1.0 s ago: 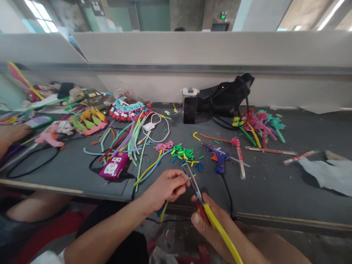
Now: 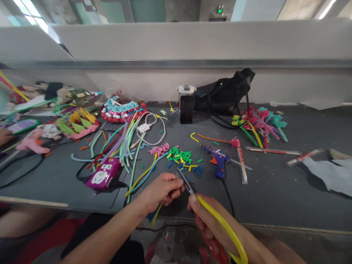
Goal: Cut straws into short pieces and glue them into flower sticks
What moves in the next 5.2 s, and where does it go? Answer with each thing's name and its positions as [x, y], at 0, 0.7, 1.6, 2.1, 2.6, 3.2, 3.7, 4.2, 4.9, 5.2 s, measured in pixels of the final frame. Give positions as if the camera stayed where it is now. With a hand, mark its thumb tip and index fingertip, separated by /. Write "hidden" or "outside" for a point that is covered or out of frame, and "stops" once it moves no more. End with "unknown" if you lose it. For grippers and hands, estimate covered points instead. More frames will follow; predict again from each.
scissors with yellow and red handles: [202, 207] [202, 205] [219, 200] [224, 212] [228, 207] [209, 223] [206, 222] [204, 214] [200, 199] [208, 196]
bunch of blue and yellow pipe cleaners: [165, 197] [162, 201] [166, 213] [178, 233] [180, 221] [173, 202] [174, 205] [173, 199] [167, 194] [163, 194]
left hand: [187, 180]/[182, 190] [185, 181]/[181, 191] [189, 195]/[188, 205] [205, 219]/[203, 236] [202, 216]/[196, 223] [188, 185]/[187, 196] [191, 190]/[188, 200] [190, 185]/[187, 194] [186, 177]/[182, 186] [182, 177]/[181, 185]
right hand: [191, 196]/[190, 212] [190, 196]/[190, 212] [199, 200]/[200, 189] [205, 214]/[203, 194] [207, 206]/[209, 187] [195, 228]/[194, 213] [190, 228]/[194, 217] [191, 211]/[194, 219] [187, 198]/[198, 211] [193, 194]/[199, 200]

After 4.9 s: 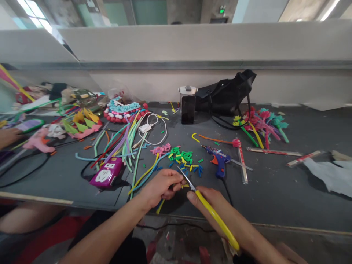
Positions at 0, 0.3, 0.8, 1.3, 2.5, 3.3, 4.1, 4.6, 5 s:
scissors with yellow and red handles: [201, 198] [209, 195] [206, 209] [226, 198] [209, 215] [201, 193] [213, 203] [216, 203] [220, 200]
bunch of blue and yellow pipe cleaners: [168, 192] [165, 192] [175, 218] [181, 204] [177, 196] [169, 185] [180, 209] [185, 210] [177, 183]
left hand: [187, 177]/[184, 185] [184, 177]/[183, 184] [199, 211]/[195, 219] [194, 196]/[191, 205] [188, 186]/[188, 194] [182, 173]/[183, 179] [199, 205]/[197, 214] [199, 207]/[198, 218] [185, 180]/[185, 189]
right hand: [188, 196]/[199, 209] [194, 193]/[200, 199] [201, 207]/[191, 195] [208, 197]/[206, 184] [195, 217]/[194, 213] [187, 182]/[195, 197] [200, 205]/[196, 189] [204, 203]/[199, 189] [206, 197]/[201, 190]

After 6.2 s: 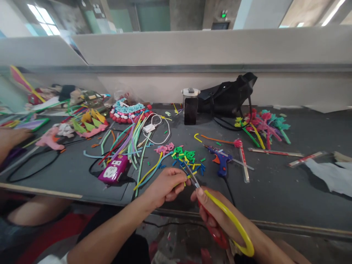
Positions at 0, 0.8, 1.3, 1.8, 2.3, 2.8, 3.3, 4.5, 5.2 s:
scissors with yellow and red handles: [208, 201] [212, 193] [218, 196] [227, 190] [216, 206] [214, 207] [214, 206] [208, 193] [215, 186]
bunch of blue and yellow pipe cleaners: [184, 180] [178, 184] [189, 202] [196, 197] [187, 175] [193, 180] [194, 179] [187, 172] [197, 195]
left hand: [188, 178]/[189, 185] [190, 178]/[190, 186] [203, 202]/[201, 212] [200, 195]/[195, 203] [189, 174]/[188, 181] [191, 180]/[190, 188] [191, 181]/[190, 188] [189, 170]/[187, 179] [199, 192]/[197, 201]
right hand: [199, 188]/[194, 203] [197, 186]/[197, 188] [200, 198]/[199, 183] [208, 188]/[209, 176] [204, 201]/[198, 198] [201, 201]/[195, 201] [201, 200]/[196, 205] [198, 180]/[194, 194] [198, 186]/[198, 177]

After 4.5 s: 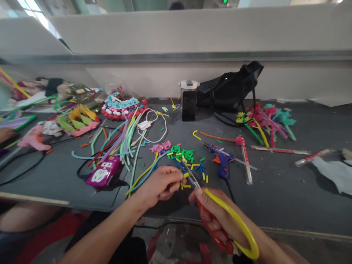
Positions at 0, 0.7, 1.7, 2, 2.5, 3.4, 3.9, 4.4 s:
scissors with yellow and red handles: [208, 201] [216, 192] [224, 195] [220, 196] [218, 209] [205, 223] stops
bunch of blue and yellow pipe cleaners: [184, 177] [196, 203] [196, 195] [197, 195] [185, 178] [187, 185] [186, 187] [185, 187]
left hand: [186, 175]/[184, 183] [198, 201]/[196, 210] [196, 198]/[193, 206] [197, 199]/[193, 207] [185, 179]/[181, 189] [188, 187]/[182, 195] [187, 188]/[182, 196] [186, 189]/[180, 194]
right hand: [197, 187]/[192, 201] [197, 194]/[197, 180] [203, 193]/[204, 180] [208, 190]/[201, 187] [209, 204]/[199, 200] [190, 224]/[194, 212] [190, 223]/[194, 218] [189, 220]/[194, 219]

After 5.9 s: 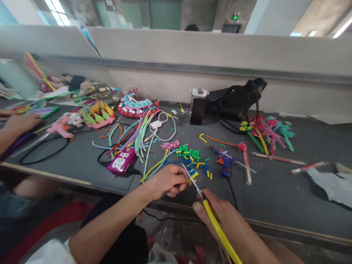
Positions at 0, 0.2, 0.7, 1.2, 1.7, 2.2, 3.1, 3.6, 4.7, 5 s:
scissors with yellow and red handles: [206, 205] [205, 203] [203, 197] [224, 182] [232, 179] [249, 185] [281, 197] [284, 192] stops
light blue pipe cleaner: [159, 166] [159, 166] [159, 166] hidden hidden hidden [180, 185] [191, 196] [169, 170] [170, 171]
left hand: [192, 180]/[188, 183] [191, 179]/[187, 181] [191, 173]/[184, 177] [180, 164]/[184, 165] [174, 159]/[177, 158] [170, 154]/[170, 155] [194, 164]/[191, 164] [208, 177]/[206, 179] [181, 149]/[178, 153] [182, 152]/[178, 157]
right hand: [196, 203]/[198, 206] [195, 199]/[197, 205] [192, 191]/[200, 202] [220, 172]/[210, 176] [222, 178]/[221, 172] unknown

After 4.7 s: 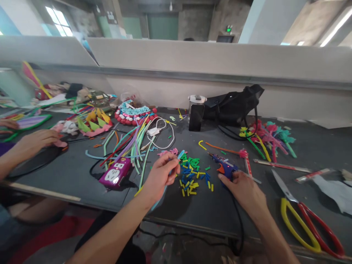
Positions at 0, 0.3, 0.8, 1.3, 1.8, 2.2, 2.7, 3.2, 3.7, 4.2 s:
blue hot glue gun: [227, 168] [230, 166] [238, 168] [227, 184] stops
left hand: [180, 160]/[177, 163] [181, 163]/[177, 169] [181, 162]/[177, 169] [183, 163]/[180, 170] [184, 165]/[182, 171] [184, 166]/[182, 173] stops
right hand: [223, 174]/[231, 180] [230, 175]/[233, 181] [229, 181]/[225, 174] [220, 193]/[213, 192] [218, 194]/[213, 194] [217, 196]/[215, 191] [217, 197]/[216, 193] [216, 198]/[216, 191] [217, 195]/[217, 189] [217, 194]/[217, 190]

